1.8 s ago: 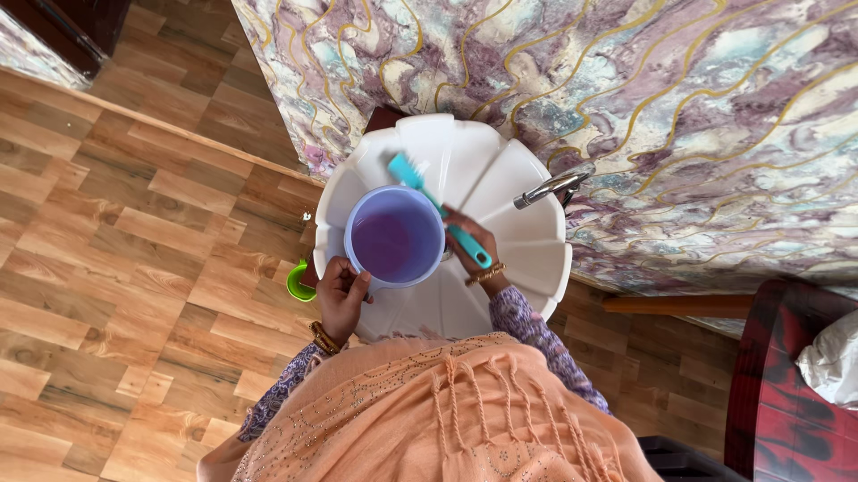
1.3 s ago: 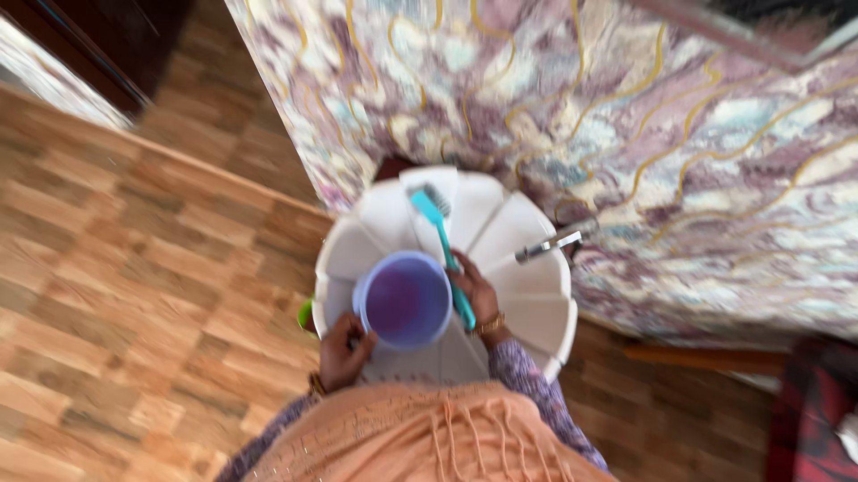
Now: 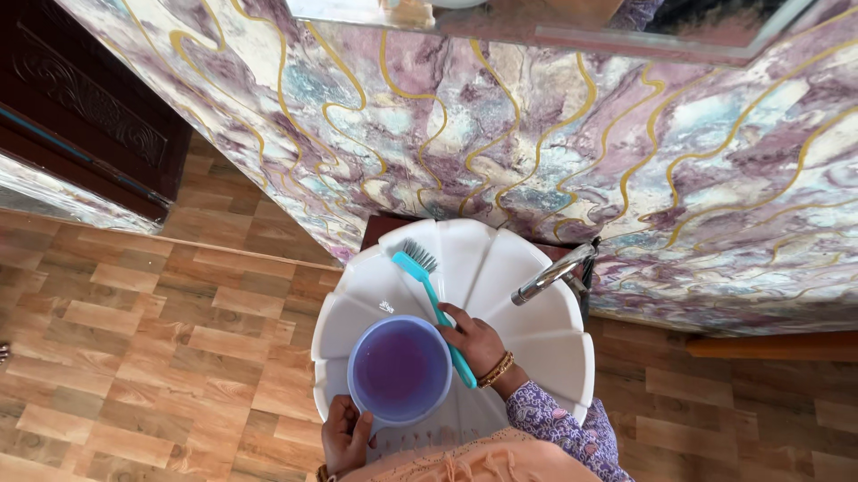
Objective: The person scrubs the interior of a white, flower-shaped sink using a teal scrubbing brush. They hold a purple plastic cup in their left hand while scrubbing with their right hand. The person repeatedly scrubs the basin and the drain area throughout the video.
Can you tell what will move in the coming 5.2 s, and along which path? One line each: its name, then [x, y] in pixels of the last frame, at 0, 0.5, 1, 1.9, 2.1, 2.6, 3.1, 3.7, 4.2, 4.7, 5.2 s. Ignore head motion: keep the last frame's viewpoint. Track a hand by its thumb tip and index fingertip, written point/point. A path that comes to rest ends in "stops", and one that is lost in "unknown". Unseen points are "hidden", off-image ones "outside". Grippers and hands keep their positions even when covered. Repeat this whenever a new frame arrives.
purple plastic cup: [399, 370] [398, 373] [401, 374] [408, 361] [401, 361] [398, 363] [404, 361] [400, 356] [403, 357] [401, 362] [372, 341]
teal scrubbing brush: [436, 309] [437, 316] [438, 316] [470, 336] [492, 343] [500, 375] [547, 369] [517, 406] [506, 423] [494, 428] [455, 440]
left hand: [369, 412]/[364, 411] [371, 413]/[360, 412] [374, 419]/[366, 414] [380, 393]/[372, 394] [377, 394]/[369, 396] [372, 396]/[365, 396] [372, 399]/[362, 399] [367, 399]/[358, 394] [372, 399]/[363, 395] [371, 403]/[363, 399] [350, 399]/[344, 395]
right hand: [449, 345]/[436, 331] [448, 348]/[434, 333] [449, 350]/[434, 334] [480, 354]/[473, 343] [497, 367]/[493, 352] [506, 399]/[504, 379] [536, 401]/[540, 385] [505, 432]/[517, 410] [495, 449]/[502, 429] [484, 448]/[487, 431] [466, 464]/[459, 451]

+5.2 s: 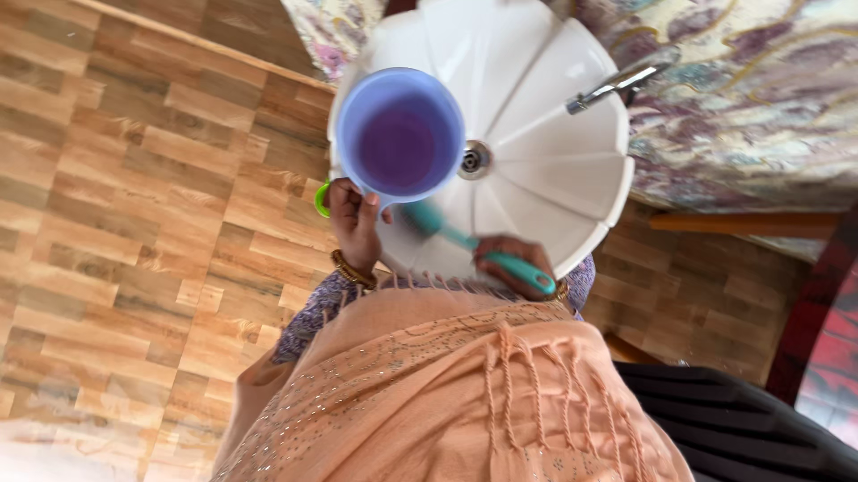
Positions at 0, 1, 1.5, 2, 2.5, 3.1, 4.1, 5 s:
purple plastic cup: [399, 135] [402, 146] [402, 151] [404, 158] [404, 162] [407, 164] [415, 167] [423, 176]
teal scrubbing brush: [475, 246] [471, 219] [489, 242] [492, 216] [482, 247] [491, 248] [536, 242] [520, 242]
left hand: [371, 193]/[364, 189] [371, 189]/[361, 188] [367, 190]/[363, 191] [367, 195]/[365, 198] [368, 199]/[366, 198] [372, 200]/[367, 200] [379, 198]/[373, 199] [389, 206]/[381, 206]
right hand: [483, 267]/[476, 256] [466, 252]/[465, 228] [491, 265]/[485, 247] [482, 246]/[482, 234] [484, 260]/[484, 255] [494, 251]/[493, 247] [538, 248]/[544, 245] [513, 253]/[521, 243]

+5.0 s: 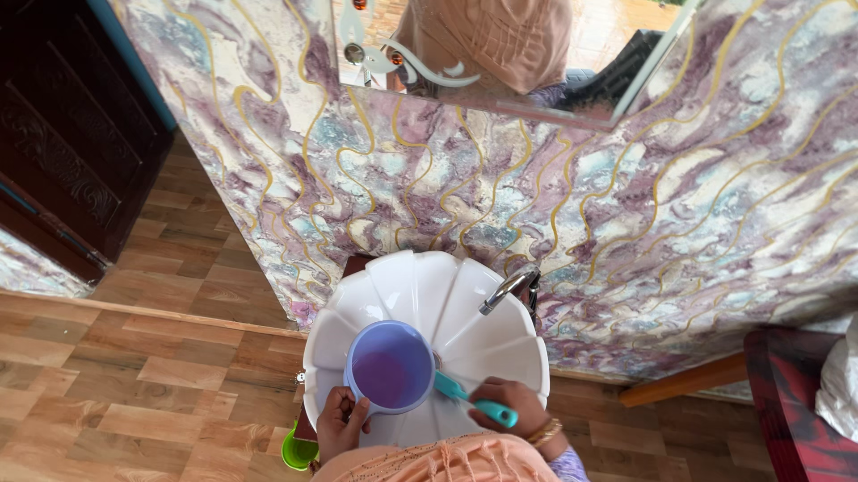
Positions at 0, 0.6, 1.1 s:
teal scrubbing brush: [473, 402] [512, 357] [483, 322]
right hand: [470, 412]/[475, 403] [513, 369]/[514, 356] [484, 345]/[485, 331]

